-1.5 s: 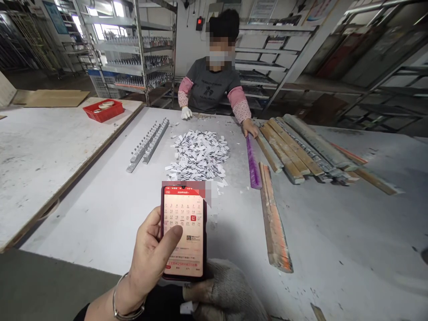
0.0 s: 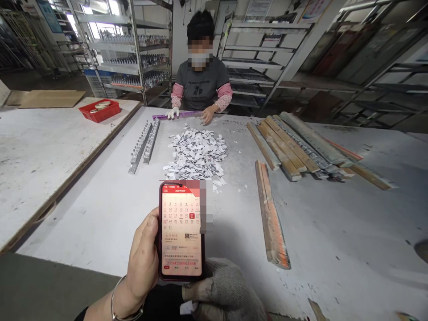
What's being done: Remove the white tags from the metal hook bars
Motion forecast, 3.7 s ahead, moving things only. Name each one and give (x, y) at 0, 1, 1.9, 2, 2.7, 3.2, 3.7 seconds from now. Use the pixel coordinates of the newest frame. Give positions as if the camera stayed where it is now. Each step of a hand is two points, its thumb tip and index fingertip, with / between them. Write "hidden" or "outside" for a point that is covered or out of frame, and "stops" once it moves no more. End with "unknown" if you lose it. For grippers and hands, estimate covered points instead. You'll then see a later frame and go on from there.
smartphone in a dark red case: (181, 231) (181, 232) (177, 226) (176, 222) (140, 215) (137, 213) (139, 216)
small white tag: (187, 308) (187, 307) (184, 292) (180, 279) (187, 245) (184, 247) (183, 246)
left hand: (154, 209)/(172, 206) (149, 212)/(170, 206) (156, 208)/(170, 207) (158, 205)/(170, 206) (133, 203)/(136, 214) (149, 219)/(147, 213) (147, 230)/(128, 216)
right hand: (188, 320)/(182, 320) (188, 317)/(179, 315) (186, 301)/(173, 289) (184, 289)/(173, 284) (187, 245)/(191, 256) (185, 249)/(183, 254) (184, 248)/(184, 255)

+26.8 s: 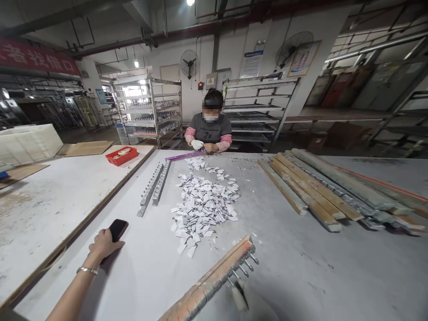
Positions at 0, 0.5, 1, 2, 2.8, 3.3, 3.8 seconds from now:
smartphone in a dark red case: (116, 232) (128, 235) (204, 249) (227, 267) (229, 275) (231, 279) (231, 278)
left hand: (120, 238)/(111, 232) (133, 229)/(127, 222) (210, 250)/(205, 230) (236, 301)/(217, 236) (240, 301)/(221, 239) (239, 306)/(216, 236) (245, 305)/(217, 234)

